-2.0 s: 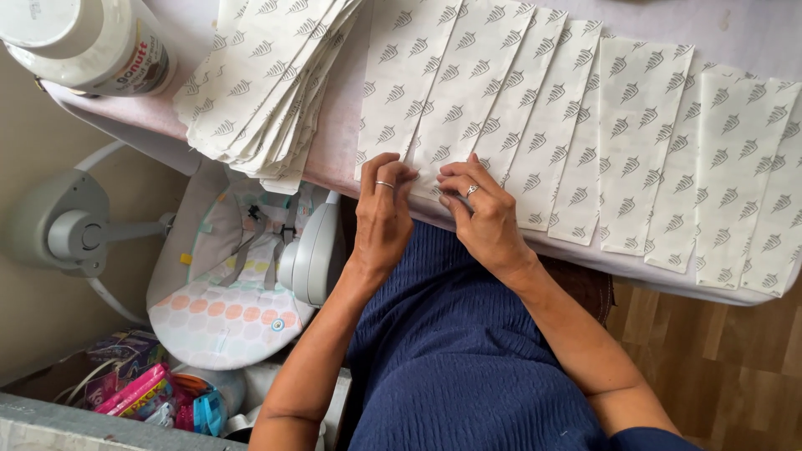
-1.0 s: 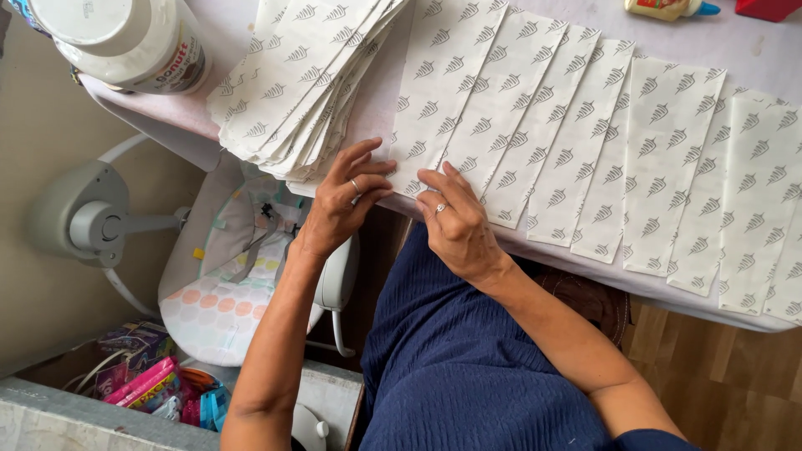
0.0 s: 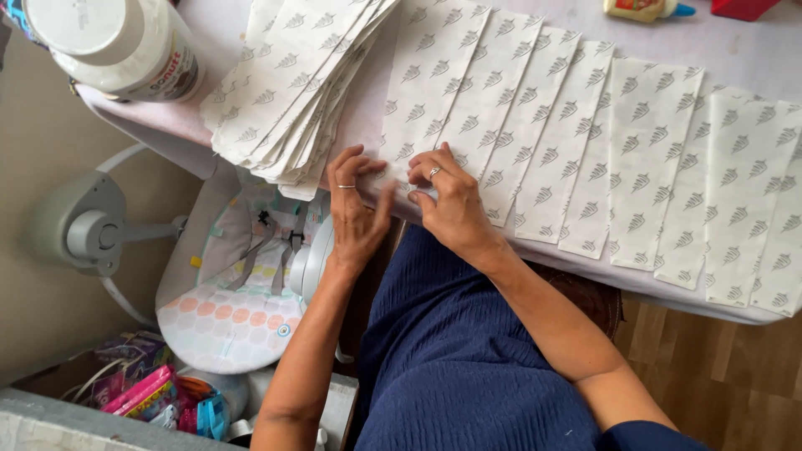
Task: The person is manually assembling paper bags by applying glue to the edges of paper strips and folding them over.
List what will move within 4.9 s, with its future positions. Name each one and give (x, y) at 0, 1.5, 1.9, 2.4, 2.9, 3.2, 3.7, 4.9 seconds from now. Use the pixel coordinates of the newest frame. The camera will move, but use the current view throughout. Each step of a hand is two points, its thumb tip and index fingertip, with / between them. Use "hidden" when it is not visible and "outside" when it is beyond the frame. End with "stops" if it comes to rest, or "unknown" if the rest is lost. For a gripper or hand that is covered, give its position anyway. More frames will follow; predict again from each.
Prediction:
bunch of leaf-print paper bags: (595, 153) (598, 153) (567, 148) (554, 158) (559, 148) (559, 148) (559, 148) (528, 136)
left hand: (391, 180)/(371, 163) (472, 118)/(451, 50) (568, 153)/(540, 75) (605, 189)/(535, 129) (593, 331)/(603, 312) (578, 306)/(580, 285) (564, 300)/(564, 292) (579, 171)/(518, 146)
right hand: (406, 194)/(414, 185) (770, 223)/outside (611, 200)/(678, 142) (590, 224)/(674, 171) (608, 315)/(613, 305) (589, 314)/(591, 295) (594, 313)/(595, 309) (586, 149)/(628, 134)

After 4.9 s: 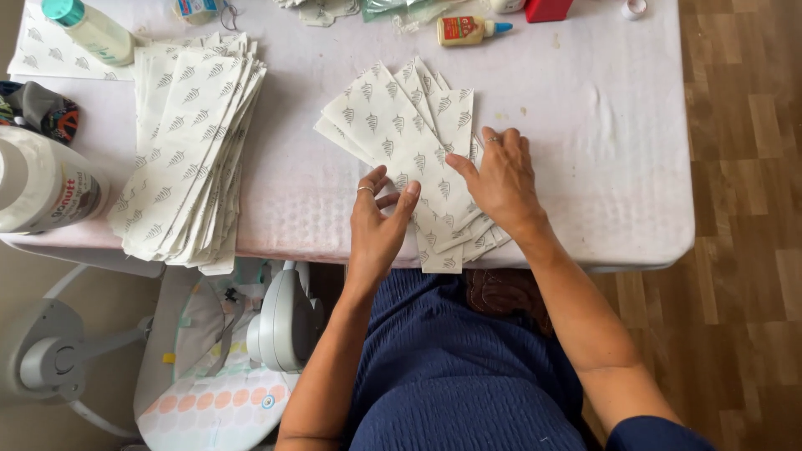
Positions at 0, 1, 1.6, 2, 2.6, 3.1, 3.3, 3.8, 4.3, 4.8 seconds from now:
bunch of leaf-print paper bags: (414, 157) (399, 150) (415, 154) (417, 156) (431, 198) (439, 180) (436, 180) (435, 194) stops
left hand: (419, 182)/(382, 172) (401, 185)/(378, 172) (406, 176)/(380, 143) (400, 185)/(383, 159) (376, 209)/(341, 162) (391, 196)/(356, 146) (395, 196)/(359, 147) (393, 196)/(364, 153) stops
right hand: (450, 156)/(485, 134) (479, 144)/(478, 137) (517, 156)/(516, 152) (520, 238)/(571, 153) (511, 201)/(534, 154) (573, 200)/(579, 159) (563, 177)/(566, 172) (555, 179)/(556, 178) (554, 180)/(563, 166) (553, 161)/(552, 153)

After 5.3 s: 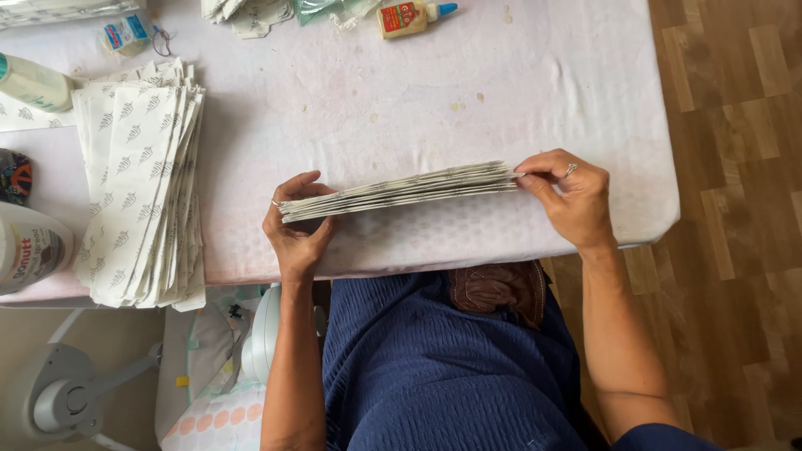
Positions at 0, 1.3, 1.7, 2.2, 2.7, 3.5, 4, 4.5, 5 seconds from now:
bunch of leaf-print paper bags: (401, 190) (399, 186) (396, 192) (353, 348) outside (385, 403) (416, 230) (344, 21) outside
left hand: (342, 210)/(314, 177) (346, 206)/(319, 178) (345, 209)/(326, 189) (511, 374)/(489, 316) outside (422, 358)/(418, 346) (266, 216)/(274, 210) (236, 190)/(239, 188) (268, 14)/outside
right hand: (520, 172)/(518, 171) (495, 198)/(525, 127) (495, 191)/(509, 155) (499, 329)/(528, 275) outside (496, 375)/(465, 317) (450, 94)/(425, 87) outside outside

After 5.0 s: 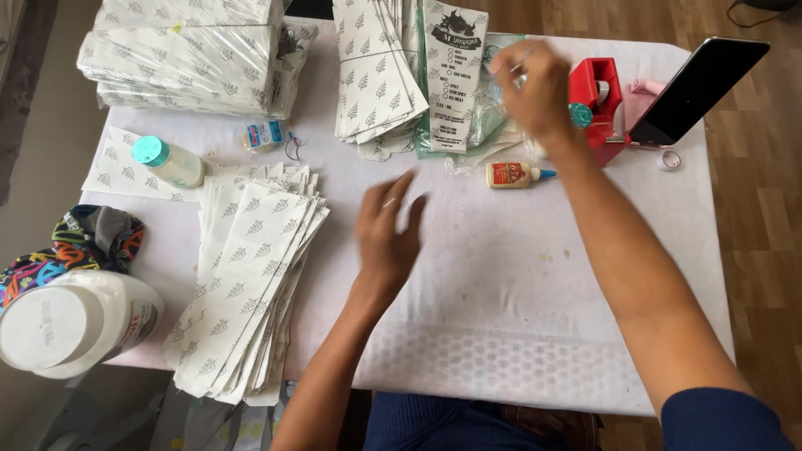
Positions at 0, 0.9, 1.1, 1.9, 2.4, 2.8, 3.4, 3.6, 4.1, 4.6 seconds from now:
bunch of leaf-print paper bags: (454, 78) (464, 60) (462, 69) (454, 146) stops
pile of unfinished paper bags: (251, 286) (251, 286) (251, 286) (246, 292) (242, 302) stops
tapered leaf-print paper bag: hidden hidden hidden (310, 259) (439, 286) (571, 308) (588, 324) (585, 323) (588, 326) (703, 327)
tapered leaf-print paper bag: hidden hidden hidden hidden (391, 283) (422, 285) (422, 285) (422, 285) (422, 285) (438, 288)
left hand: (424, 194)/(416, 172) (463, 104)/(468, 57) (463, 95)/(492, 62) (311, 310)/(286, 273) (433, 317)/(416, 289) (535, 400)/(542, 388) (585, 430)/(581, 423) (582, 420)/(576, 415) (573, 416)/(579, 413) (432, 392)/(460, 340)
right hand: (491, 72)/(490, 64) (559, 97)/(549, 92) (557, 82)/(532, 85) (559, 307)/(556, 299) (455, 403)/(452, 371) (584, 412)/(583, 392) (595, 431)/(599, 426) (594, 423)/(601, 422) (604, 420)/(597, 415) (705, 417)/(705, 404)

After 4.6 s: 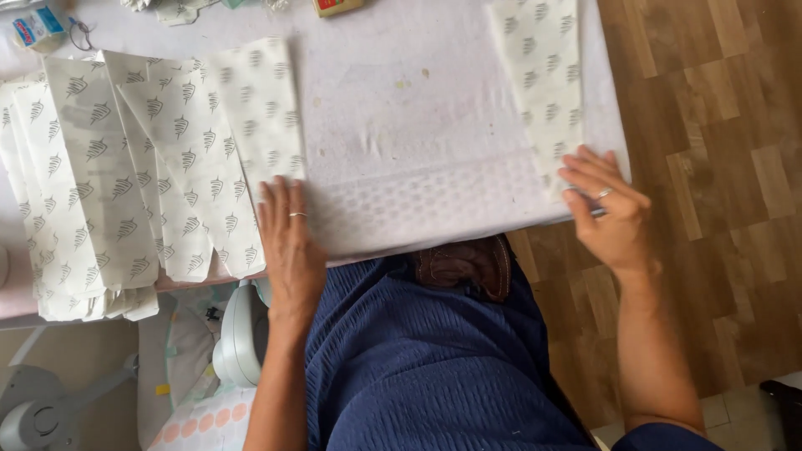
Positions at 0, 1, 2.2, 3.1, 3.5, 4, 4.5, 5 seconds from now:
tapered leaf-print paper bag: (546, 90) (580, 93) stops
tapered leaf-print paper bag: (267, 135) (441, 118) (509, 102) (528, 102) stops
tapered leaf-print paper bag: (207, 163) (207, 163) (207, 163) (204, 165) (292, 140) (354, 118) (374, 133) (372, 125)
tapered leaf-print paper bag: hidden hidden hidden hidden hidden hidden (249, 109) (229, 142)
left hand: (294, 246)/(297, 181) (464, 230)/(458, 222) (515, 212)/(527, 180) (225, 243)/(229, 194) (346, 221)/(341, 192) (390, 196)/(383, 178) (281, 177)/(261, 146) (314, 185)/(263, 151)
right hand: (563, 189)/(558, 173) (471, 224)/(475, 217) (586, 187)/(593, 166) (587, 188)/(588, 175) (527, 193)/(529, 178) (408, 235)/(400, 207) (435, 247)/(430, 216) (426, 243)/(446, 190)

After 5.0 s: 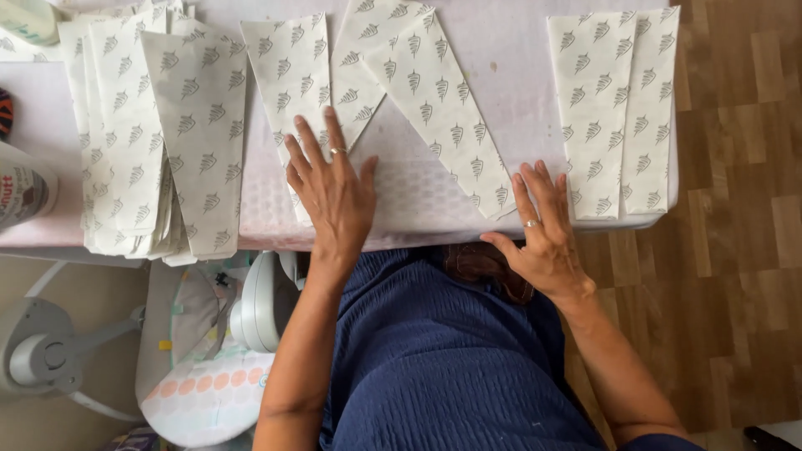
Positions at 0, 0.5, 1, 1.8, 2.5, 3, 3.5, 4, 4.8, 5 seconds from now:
tapered leaf-print paper bag: (441, 110) (445, 112) (459, 115) (467, 112) (484, 112) (484, 115) (532, 114) (550, 115) stops
tapered leaf-print paper bag: (361, 69) (361, 69) (361, 69) (361, 69) (361, 69) (361, 69) (361, 69) (361, 69) (494, 100) (502, 105)
left hand: (372, 161)/(335, 118) (430, 165)/(444, 144) (480, 190)/(487, 149) (482, 239)/(489, 214) (478, 227)/(473, 219) (469, 218)/(473, 209) (521, 219)/(539, 197) (501, 195)/(522, 178) (493, 175)/(496, 138) (508, 182)/(504, 149)
right hand: (479, 233)/(512, 183) (506, 251)/(512, 250) (572, 306)/(574, 308) (478, 233)/(482, 202) (487, 224)/(490, 222) (493, 219)/(497, 218) (596, 211)/(600, 188) (588, 214)/(599, 191) (533, 219)/(536, 196) (527, 223)/(526, 200)

